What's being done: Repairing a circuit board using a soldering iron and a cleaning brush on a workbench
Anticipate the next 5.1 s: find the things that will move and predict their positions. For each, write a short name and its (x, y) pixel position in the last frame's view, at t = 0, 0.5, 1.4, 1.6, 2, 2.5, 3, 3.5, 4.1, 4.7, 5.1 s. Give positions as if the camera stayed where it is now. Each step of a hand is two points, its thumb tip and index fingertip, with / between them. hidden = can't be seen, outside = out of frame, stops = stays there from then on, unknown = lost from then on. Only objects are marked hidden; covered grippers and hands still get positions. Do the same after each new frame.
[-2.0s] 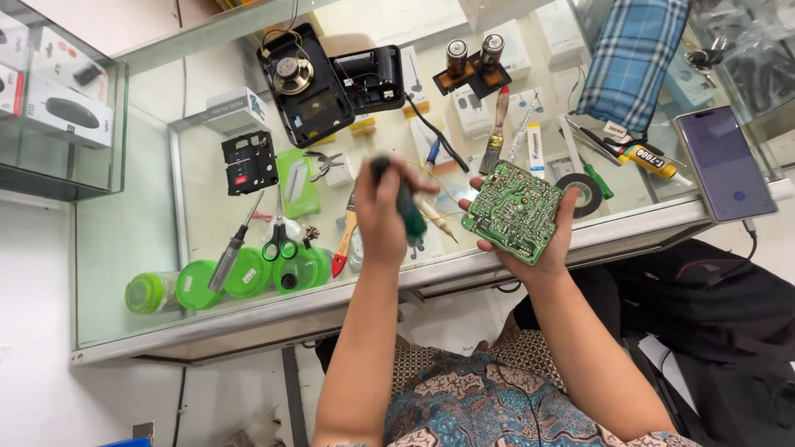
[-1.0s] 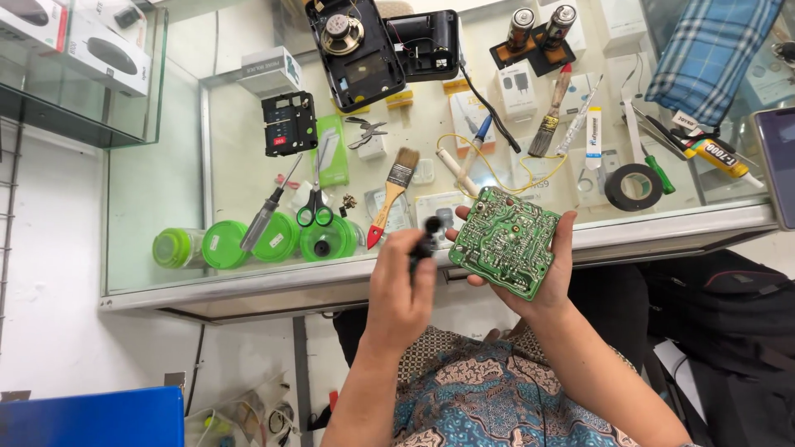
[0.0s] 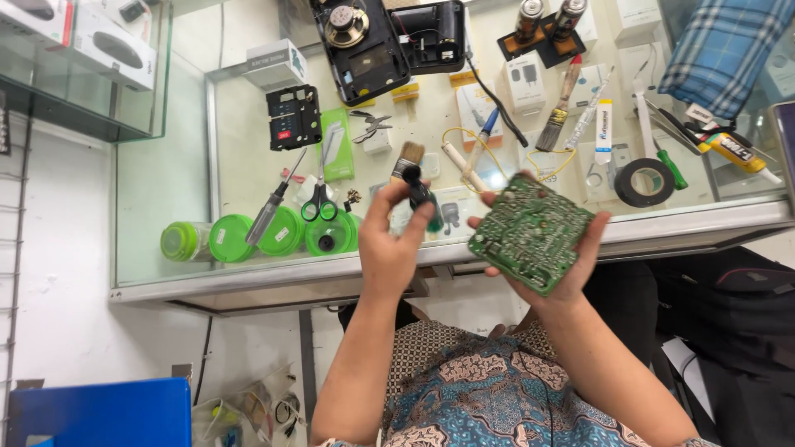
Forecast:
green circuit board: (532, 232) (534, 281) (521, 171) (532, 183) (569, 172) (573, 179) (581, 164) (508, 193) (514, 195) (509, 203) (501, 215)
small green spray bottle with black cap: (422, 200) (404, 112) (415, 109) stops
wide wooden brush with red-tipped handle: (406, 164) (406, 164) (406, 164) (401, 179) (435, 219) (428, 249) (442, 253) (448, 225) (470, 212) (464, 199) (453, 191)
left hand: (433, 205)/(418, 183) (409, 108)/(393, 98) (402, 221)/(375, 180) (388, 224)/(394, 187) (428, 275)/(432, 230) (431, 258)/(430, 256) (420, 264)/(425, 238) (470, 224)/(458, 217) (489, 212)/(485, 221) (482, 205)/(480, 199) (470, 188)/(471, 199)
right hand: (608, 213)/(524, 174) (599, 266)/(519, 230) (600, 151)/(524, 113) (610, 187)/(544, 126) (634, 181)/(594, 126) (638, 181)/(596, 119) (651, 166)/(605, 107) (571, 162)/(499, 149) (584, 167)/(521, 152) (555, 165)/(505, 162) (542, 167)/(481, 177)

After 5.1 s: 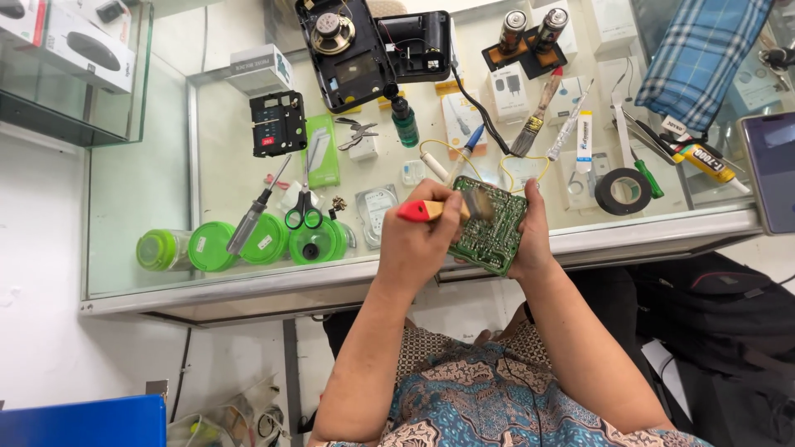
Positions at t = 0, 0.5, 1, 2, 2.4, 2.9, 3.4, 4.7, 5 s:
green circuit board: (488, 225) (491, 239) (482, 221) (477, 219) (478, 228) (478, 224) (475, 225) (503, 223) (514, 226)
wide wooden brush with red-tipped handle: (445, 207) (471, 216) (458, 228) (450, 240) (444, 242) (451, 257) (451, 253) (439, 272) (442, 272)
left hand: (459, 199)/(459, 209) (493, 209)/(492, 209) (483, 228)/(478, 226) (461, 237)/(470, 232) (459, 236)/(473, 232) (464, 253)/(473, 252) (462, 250)/(467, 246) (451, 261)/(466, 264) (458, 264)/(475, 265)
right hand: (528, 178)/(468, 186) (540, 178)/(464, 199) (522, 177)/(463, 175) (517, 210)/(479, 170) (511, 228)/(463, 180) (521, 231)/(471, 179) (514, 227)/(466, 179) (562, 208)/(498, 163) (574, 201)/(519, 168)

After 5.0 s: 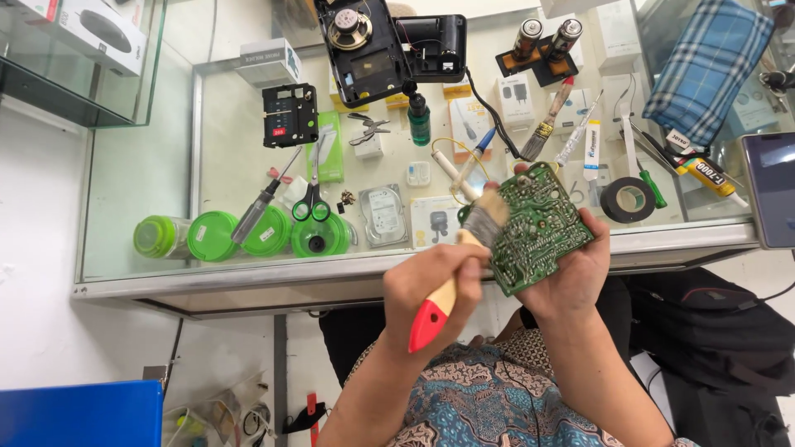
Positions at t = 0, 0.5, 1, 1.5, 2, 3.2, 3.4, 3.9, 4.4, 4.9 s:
green circuit board: (527, 227) (534, 232) (550, 225) (523, 228) (523, 229) (478, 174) (479, 178) (477, 184) (477, 186) (473, 190)
wide wooden brush with red-tipped handle: (460, 267) (460, 274) (467, 275) (476, 289) (479, 291) (438, 216) (431, 227) (453, 221) (466, 216) (471, 210)
left hand: (477, 259)/(494, 260) (470, 264)/(487, 261) (477, 272)/(492, 272) (489, 284)/(497, 288) (494, 283)/(503, 292) (445, 210)/(455, 205) (446, 228)/(449, 225) (466, 219)/(470, 213) (474, 207)/(488, 205) (483, 202)/(498, 202)
right hand: (588, 204)/(535, 170) (590, 215)/(535, 177) (614, 223)/(560, 168) (577, 216)/(524, 182) (579, 219)/(526, 184) (550, 130)/(469, 139) (531, 137)/(470, 150) (522, 147)/(478, 153) (512, 143)/(476, 155) (503, 142)/(476, 175)

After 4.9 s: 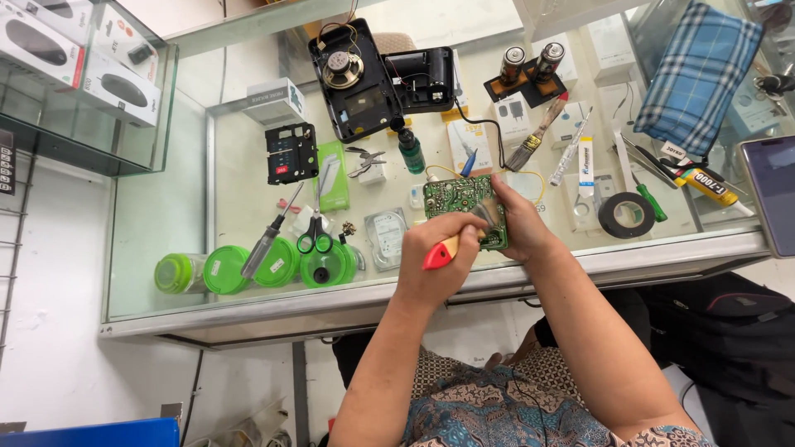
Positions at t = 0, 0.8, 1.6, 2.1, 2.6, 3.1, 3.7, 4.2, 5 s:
green circuit board: (467, 212) (471, 203) (474, 194) (478, 193) (477, 194) (477, 196) (474, 205) (477, 211) (470, 218)
wide wooden brush with red-tipped handle: (461, 236) (443, 237) (458, 266) (459, 269) (452, 256) (445, 240) (447, 218) (439, 210) (448, 218)
left hand: (472, 227)/(487, 227) (453, 225)/(459, 230) (468, 256)/(472, 258) (478, 265)/(477, 265) (468, 246)/(473, 247) (456, 231)/(466, 237) (455, 209)/(467, 211) (442, 196)/(458, 194) (462, 209)/(474, 214)
right hand: (493, 164)/(469, 198) (504, 163)/(467, 173) (522, 162)/(475, 162) (532, 170)/(488, 167) (530, 173)/(485, 167) (528, 175)/(482, 168) (539, 181)/(475, 194) (543, 180)/(466, 189) (541, 179)/(471, 203)

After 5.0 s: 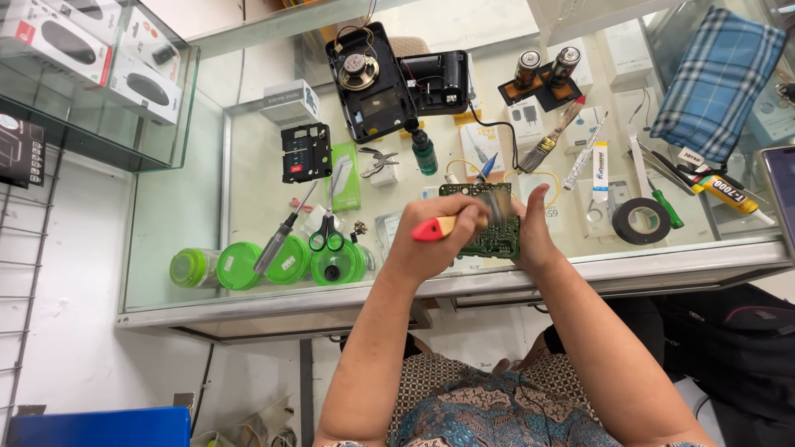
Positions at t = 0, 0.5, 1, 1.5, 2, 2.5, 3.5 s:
green circuit board: (482, 221) (481, 215) (484, 218) (490, 213) (494, 209) (484, 217) (462, 230)
wide wooden brush with red-tipped handle: (461, 219) (473, 242) (456, 223) (444, 244) (427, 233) (420, 236) (415, 260)
left hand: (476, 211)/(487, 216) (486, 232)/(497, 233) (468, 216)/(477, 225) (457, 233)/(462, 245) (439, 219)/(451, 230) (437, 227)/(433, 209) (448, 252)/(423, 245)
right hand: (555, 184)/(483, 206) (561, 180)/(484, 205) (551, 174)/(473, 203) (562, 161)/(478, 187) (565, 161)/(480, 187) (558, 190)/(484, 198) (445, 279)/(455, 224)

